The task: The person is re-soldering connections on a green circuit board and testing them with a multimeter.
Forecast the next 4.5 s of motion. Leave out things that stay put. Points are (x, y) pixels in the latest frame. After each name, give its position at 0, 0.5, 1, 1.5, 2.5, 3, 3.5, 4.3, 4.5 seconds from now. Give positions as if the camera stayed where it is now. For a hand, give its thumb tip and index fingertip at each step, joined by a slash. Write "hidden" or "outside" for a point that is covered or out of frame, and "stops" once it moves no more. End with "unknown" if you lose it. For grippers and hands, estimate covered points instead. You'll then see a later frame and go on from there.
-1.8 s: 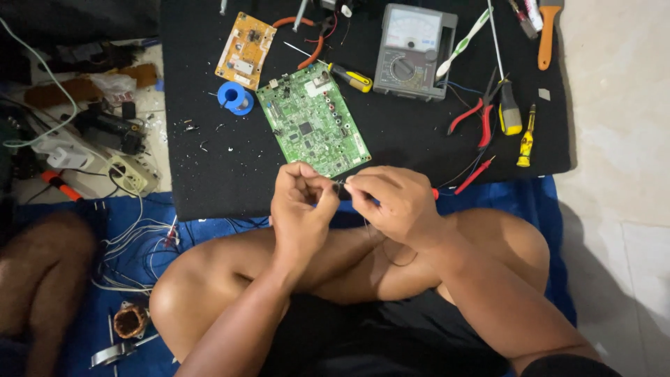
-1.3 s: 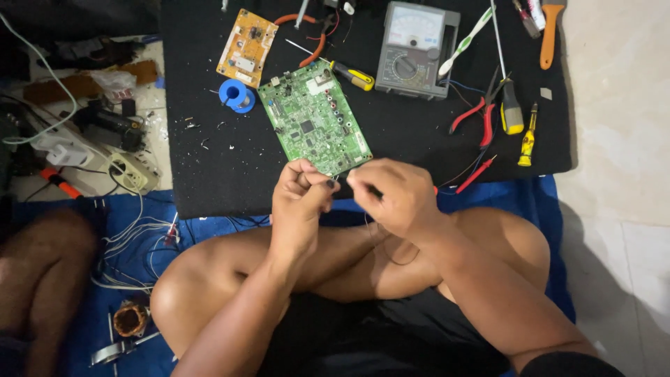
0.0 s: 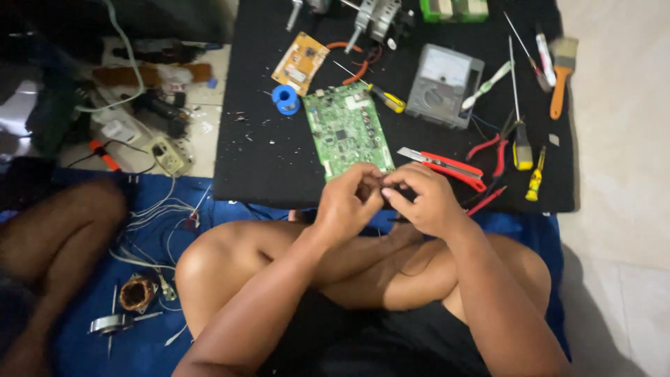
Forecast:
red utility knife: (445, 168) (445, 168) (445, 168) (445, 168) (445, 168) (440, 155) (435, 145) (442, 157) (442, 157)
left hand: (377, 194)/(381, 178) (368, 186)/(368, 172) (366, 185)/(363, 166) (301, 176)/(299, 163) (314, 141)/(314, 133) (311, 139)/(313, 132) (321, 144)/(326, 139) (338, 151)/(338, 144) (337, 147)/(340, 142)
right hand: (385, 191)/(385, 183) (382, 190)/(383, 187) (377, 197)/(378, 195) (392, 187)/(398, 175) (383, 152)/(392, 150) (398, 140)/(406, 136) (426, 148)/(427, 125) (346, 144)/(347, 144) (348, 143)/(349, 146)

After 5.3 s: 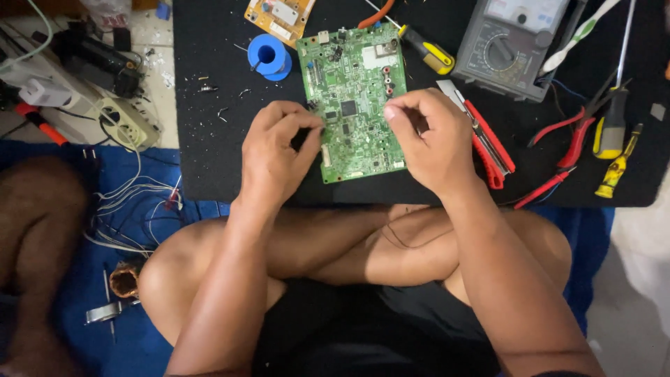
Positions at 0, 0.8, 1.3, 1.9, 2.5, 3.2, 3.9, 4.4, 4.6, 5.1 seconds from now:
light blue soldering iron: hidden hidden hidden hidden (160, 88) (196, 43) (216, 18) (66, 30) (57, 96) (271, 161)
left hand: (319, 125)/(319, 123) (322, 126)/(322, 130) (323, 130)/(323, 133) (323, 129)/(323, 127) (328, 144)/(325, 138) (47, 4)/outside (211, 55)/(211, 55) (97, 72)/(83, 59) (89, 139)/(79, 124) (256, 222)/(245, 210)
right hand: (391, 108)/(391, 109) (384, 114)/(387, 113) (382, 116)/(385, 113) (383, 108)/(389, 106) (399, 115)/(406, 110) (466, 113)/(439, 109) (468, 87)/(443, 84) (420, 69)/(410, 77) (415, 80)/(402, 85) (304, 208)/(293, 208)

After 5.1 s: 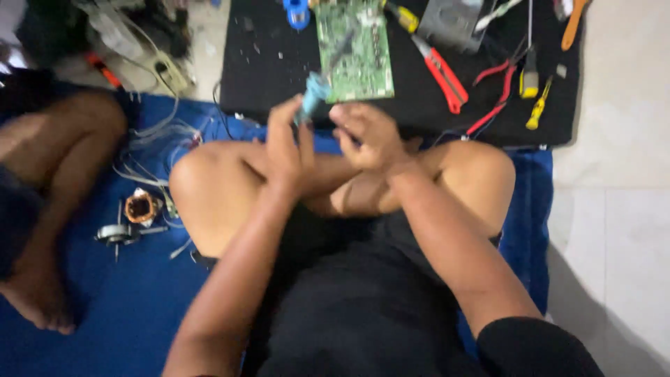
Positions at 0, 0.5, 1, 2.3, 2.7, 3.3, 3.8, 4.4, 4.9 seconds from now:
light blue soldering iron: (317, 86) (398, 100) (414, 86) (501, 74) (458, 77) (453, 50) (417, 80) (393, 100) (413, 101)
blue solder wire spool: (297, 13) (297, 13) (297, 13) (297, 13) (297, 13) outside (353, 97) (358, 122) (360, 113)
left hand: (303, 121)/(300, 101) (309, 151)/(292, 124) (222, 95)/(213, 83) (313, 184)/(336, 151) (320, 58)/(321, 41) (310, 6)/outside (357, 100)/(360, 74) (369, 138)/(370, 106) (374, 124)/(367, 100)
right hand: (335, 130)/(330, 113) (357, 113)/(371, 106) (378, 97)/(394, 92) (520, 102)/(498, 79) (480, 82)/(474, 67) (455, 62)/(453, 45) (390, 108)/(410, 90) (385, 125)/(388, 116) (402, 122)/(404, 117)

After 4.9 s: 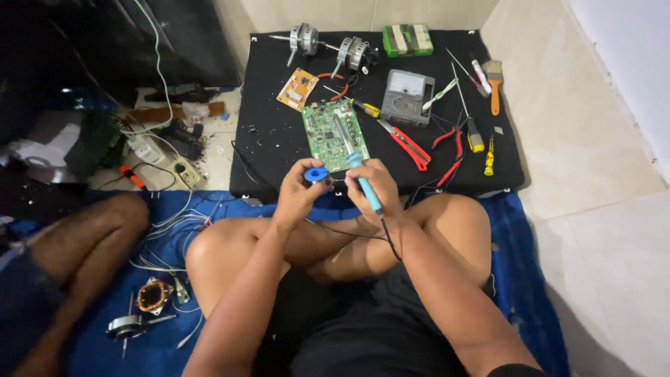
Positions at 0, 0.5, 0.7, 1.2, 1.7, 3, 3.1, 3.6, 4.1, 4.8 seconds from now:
light blue soldering iron: (355, 159) (388, 149) (382, 147) (387, 139) (386, 147) (383, 159) (380, 160) (373, 162) (368, 161) (367, 162)
blue solder wire spool: (316, 176) (282, 154) (288, 144) (291, 134) (293, 139) (295, 143) (296, 143) (301, 145) stops
left hand: (330, 183)/(321, 165) (295, 157)/(282, 146) (296, 149)/(288, 134) (298, 141)/(289, 121) (300, 148)/(290, 131) (297, 154)/(296, 134) (299, 153)/(298, 135) (305, 151)/(300, 132) (307, 151)/(301, 132) (311, 154)/(303, 132)
right hand: (348, 177)/(347, 173) (394, 160)/(397, 145) (394, 151)/(393, 148) (395, 141)/(395, 138) (395, 151)/(396, 147) (391, 160)/(393, 158) (386, 160)/(390, 157) (380, 161)/(382, 160) (374, 163)/(376, 160) (373, 163)/(375, 161)

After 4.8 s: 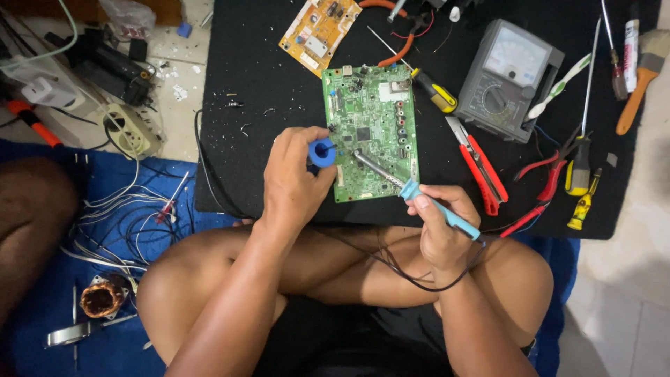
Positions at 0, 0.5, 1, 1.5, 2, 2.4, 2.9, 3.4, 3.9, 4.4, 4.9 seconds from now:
light blue soldering iron: (410, 190) (418, 193) (414, 191) (414, 190) (425, 184) (442, 191) (294, 131) (446, 218) (441, 206) (423, 206) (420, 202)
blue solder wire spool: (321, 153) (323, 156) (323, 156) (327, 157) (303, 143) (158, 143) (130, 167) (278, 172) (301, 175) (307, 179) (307, 177)
left hand: (329, 160)/(325, 132) (329, 159)/(327, 130) (329, 159)/(326, 131) (331, 160)/(332, 131) (313, 148)/(304, 123) (181, 141)/(137, 120) (158, 172)/(101, 151) (281, 190)/(269, 146) (300, 190)/(295, 155) (307, 191)/(305, 161) (308, 190)/(306, 160)
right hand: (419, 198)/(422, 192) (430, 198)/(433, 194) (424, 198)/(427, 192) (423, 196)/(426, 192) (440, 190)/(442, 184) (470, 210)/(464, 197) (312, 144)/(318, 128) (461, 224)/(461, 216) (464, 215)/(465, 209) (442, 213)/(443, 206) (440, 209)/(441, 202)

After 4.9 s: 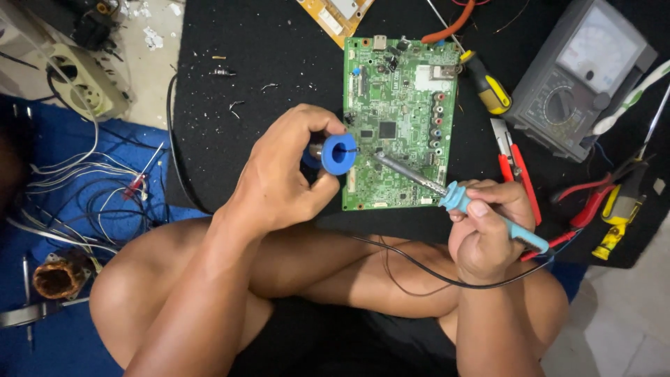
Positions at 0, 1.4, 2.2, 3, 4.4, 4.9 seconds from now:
light blue soldering iron: (454, 197) (454, 195) (453, 193) (453, 193) (472, 211) (484, 221)
blue solder wire spool: (335, 154) (338, 149) (344, 153) (348, 150) (284, 87) (284, 87)
left hand: (332, 169)/(337, 133) (333, 164)/(336, 128) (336, 173)/(346, 132) (341, 169)/(349, 129) (352, 132)/(353, 129) (346, 119)/(338, 122)
right hand: (478, 207)/(481, 200) (477, 205)/(481, 199) (476, 205)/(481, 198) (475, 206)/(478, 198) (494, 217)/(486, 212) (504, 225)/(496, 223)

